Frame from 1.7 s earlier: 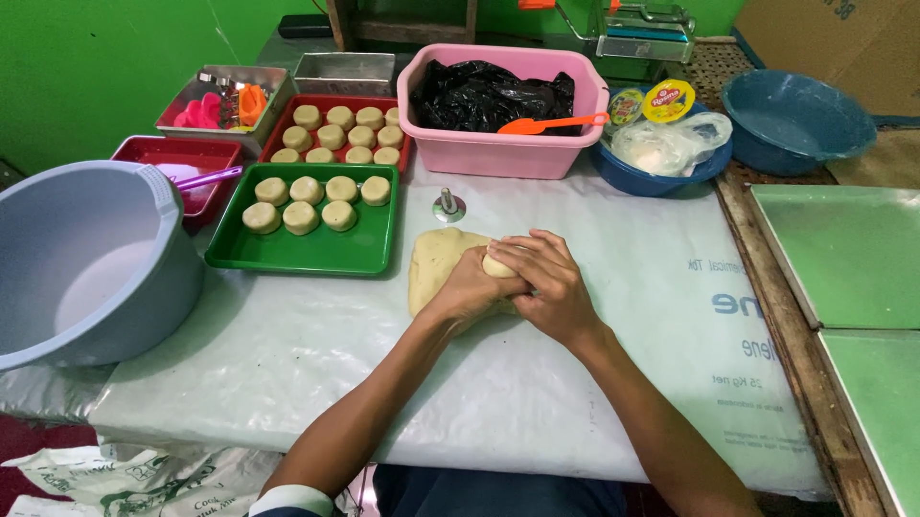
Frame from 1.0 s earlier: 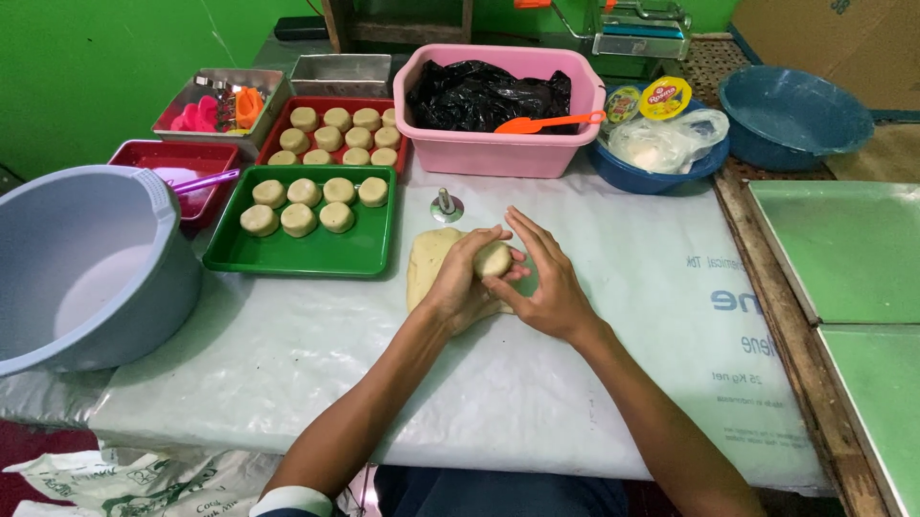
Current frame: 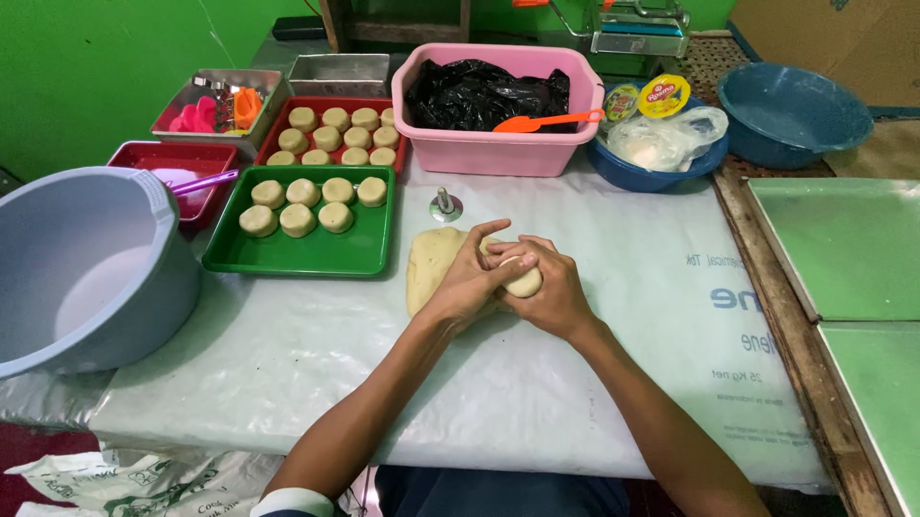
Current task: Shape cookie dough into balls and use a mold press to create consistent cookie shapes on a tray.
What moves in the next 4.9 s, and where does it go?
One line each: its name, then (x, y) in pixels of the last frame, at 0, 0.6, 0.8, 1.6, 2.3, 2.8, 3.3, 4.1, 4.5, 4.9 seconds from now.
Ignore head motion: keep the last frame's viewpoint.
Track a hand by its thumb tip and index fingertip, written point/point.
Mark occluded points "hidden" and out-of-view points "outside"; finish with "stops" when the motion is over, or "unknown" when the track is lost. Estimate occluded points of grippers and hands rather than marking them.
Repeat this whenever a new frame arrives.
round cookie dough disc: (520, 277) (522, 276) (521, 275) (519, 271) (521, 278) (501, 255) (494, 258) (496, 265) (501, 260) (502, 259)
left hand: (526, 261)/(503, 221) (536, 288)/(511, 216) (530, 286)/(508, 220) (536, 288)/(515, 218) (530, 282)/(509, 220) (521, 247)/(516, 226) (538, 281)/(526, 254) (532, 290)/(518, 275) (528, 281)/(518, 273) (537, 279)/(524, 270)
right hand: (498, 285)/(498, 262) (494, 285)/(497, 266) (495, 287)/(496, 260) (502, 290)/(505, 251) (489, 290)/(493, 267) (493, 283)/(494, 235) (516, 258)/(498, 237) (498, 268)/(488, 253) (507, 264)/(494, 244) (510, 264)/(501, 243)

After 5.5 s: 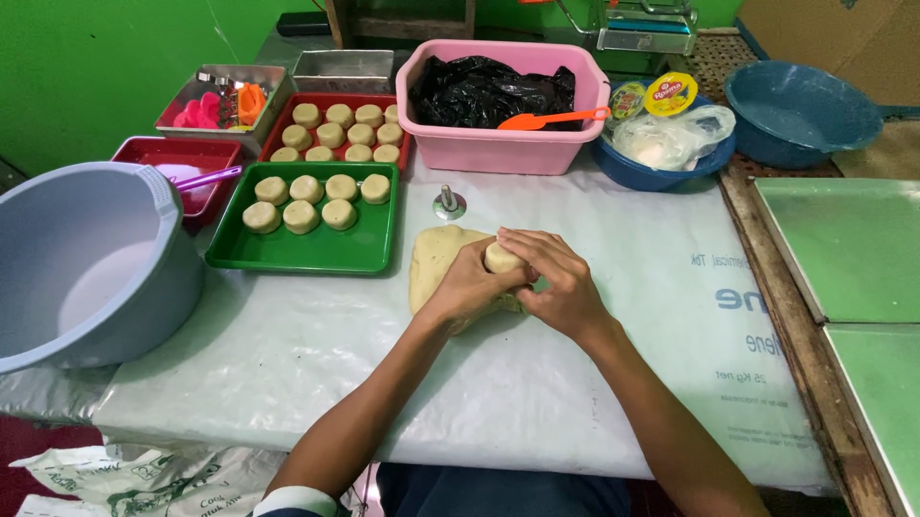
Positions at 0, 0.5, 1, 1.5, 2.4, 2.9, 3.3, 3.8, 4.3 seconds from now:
round cookie dough disc: (503, 258) (503, 264) (497, 251) (518, 272) (525, 273) (525, 271) (514, 262) (515, 264) (556, 218)
left hand: (540, 275)/(527, 265) (535, 282)/(524, 270) (523, 244)/(503, 228) (532, 270)/(503, 214) (532, 265)/(512, 219) (535, 273)/(515, 225) (525, 247)/(504, 220) (522, 263)/(492, 225) (510, 257)/(490, 232)
right hand: (509, 266)/(499, 242) (498, 266)/(490, 247) (496, 279)/(497, 229) (491, 291)/(491, 234) (498, 278)/(502, 259) (496, 276)/(505, 257) (497, 286)/(496, 241) (506, 287)/(491, 244) (547, 215)/(554, 192)

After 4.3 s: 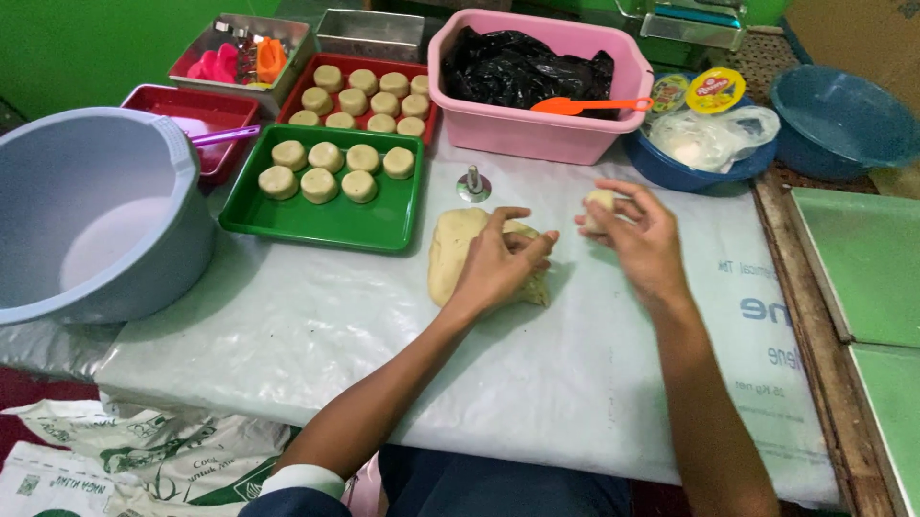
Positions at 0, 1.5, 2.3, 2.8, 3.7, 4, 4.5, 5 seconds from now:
round cookie dough disc: (601, 210) (366, 186) (416, 185) stops
large lump of dough: (474, 260) (462, 269) (512, 247) (492, 246) (494, 254) stops
left hand: (551, 245)/(529, 218) (534, 312)/(535, 290) (529, 277)/(522, 251) (529, 300)/(540, 219) (535, 278)/(529, 212) (535, 272)/(529, 214) (537, 268)/(528, 225) (539, 264)/(535, 218)
right hand: (594, 205)/(602, 182) (371, 195)/(366, 167) (556, 301)/(550, 240) (545, 264)/(535, 251) (537, 280)/(554, 226) (533, 275)/(546, 229) (530, 262)/(544, 228) (537, 259)/(542, 228)

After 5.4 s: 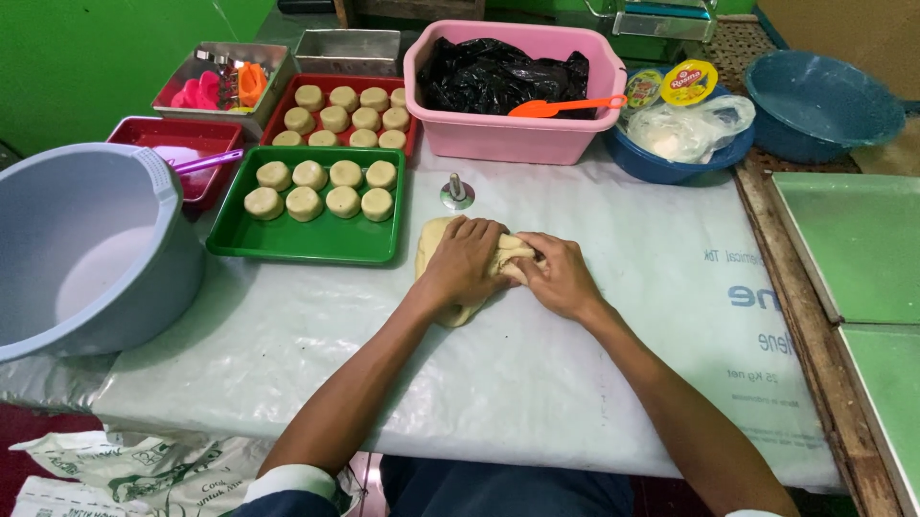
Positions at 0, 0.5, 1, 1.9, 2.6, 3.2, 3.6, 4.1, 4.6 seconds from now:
small piece of dough: hidden hidden hidden hidden (545, 269) (551, 266) (590, 243) (566, 252) (580, 251)
left hand: (510, 280)/(506, 236) (518, 280)/(507, 241) (517, 267)/(504, 241) (516, 282)/(514, 249) stops
right hand: (521, 261)/(511, 240) (534, 260)/(518, 242) (517, 285)/(510, 233) (538, 264)/(517, 257) (547, 265)/(522, 261) (541, 263)/(535, 272) (602, 237)/(576, 235) (547, 228)/(543, 218) (574, 202)/(577, 246)

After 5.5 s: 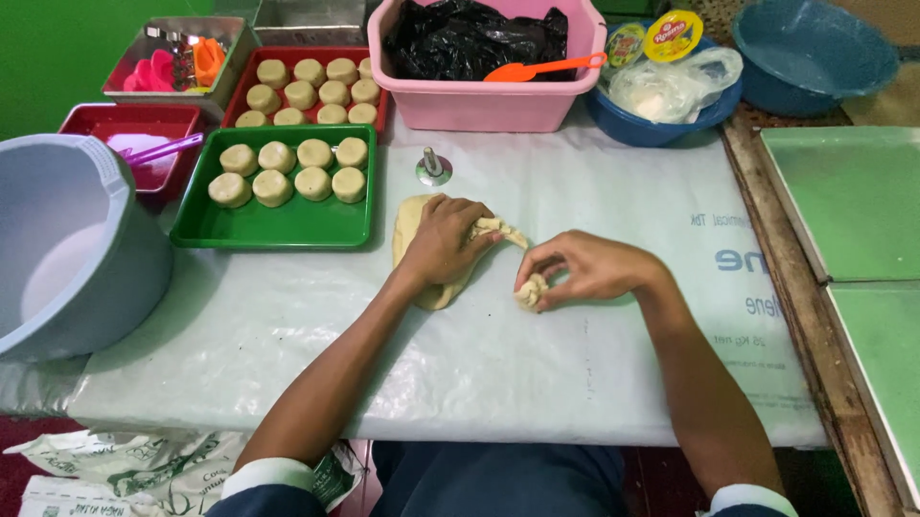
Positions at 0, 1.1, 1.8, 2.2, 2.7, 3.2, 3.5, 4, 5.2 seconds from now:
small piece of dough: (532, 290) (560, 219) (554, 225) (525, 235) (527, 229) (558, 215) (555, 220) (564, 214) (476, 219)
left hand: (501, 237)/(491, 222) (500, 238)/(494, 221) (504, 241)/(493, 225) (499, 242)/(492, 227) (500, 241)/(496, 223) (502, 239)/(496, 224) (503, 240)/(495, 225) (503, 241)/(495, 225) (508, 206)/(514, 187)
right hand: (536, 313)/(520, 291) (557, 175)/(549, 199) (541, 198)/(539, 222) (501, 230)/(518, 254) (503, 229)/(513, 240) (535, 199)/(541, 213) (536, 213)/(542, 207) (543, 183)/(542, 230) (504, 237)/(519, 166)

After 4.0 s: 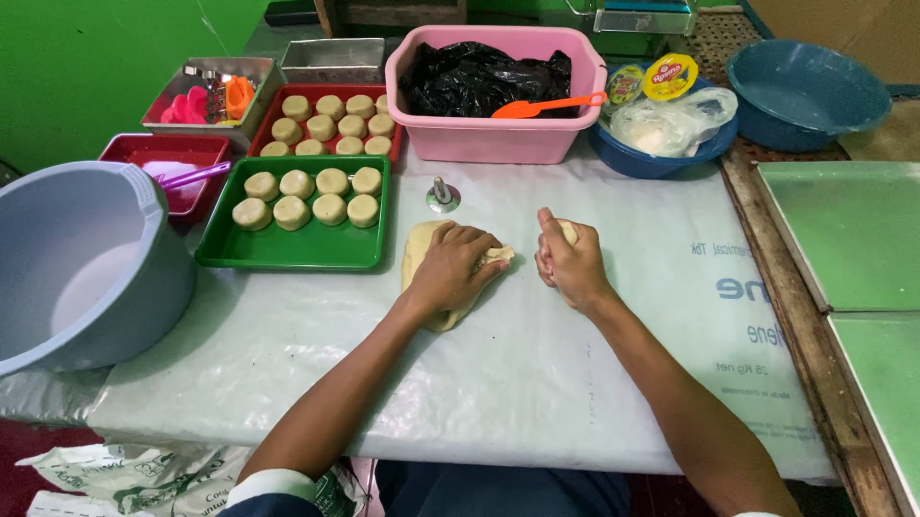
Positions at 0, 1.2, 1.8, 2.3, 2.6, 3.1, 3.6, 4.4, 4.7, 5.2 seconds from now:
small piece of dough: (563, 240) (480, 244) (469, 254) (522, 271) (538, 262) (530, 274) (487, 251) (465, 251) (467, 257) (484, 253)
left hand: (506, 265)/(498, 250) (510, 231)/(516, 213) (489, 220)/(481, 272) (469, 223)/(543, 242) (462, 217)/(533, 228) (500, 232)/(528, 218) (508, 237)/(512, 228) (492, 217)/(484, 271) (483, 222)/(473, 267) (487, 229)/(500, 230)
right hand: (544, 210)/(543, 255) (506, 260)/(520, 194) (500, 255)/(498, 225) (490, 264)/(493, 231) (541, 231)/(519, 248) (531, 236)/(516, 267) (487, 270)/(484, 219) (496, 288)/(494, 222) (498, 274)/(496, 221) (515, 244)/(508, 212)

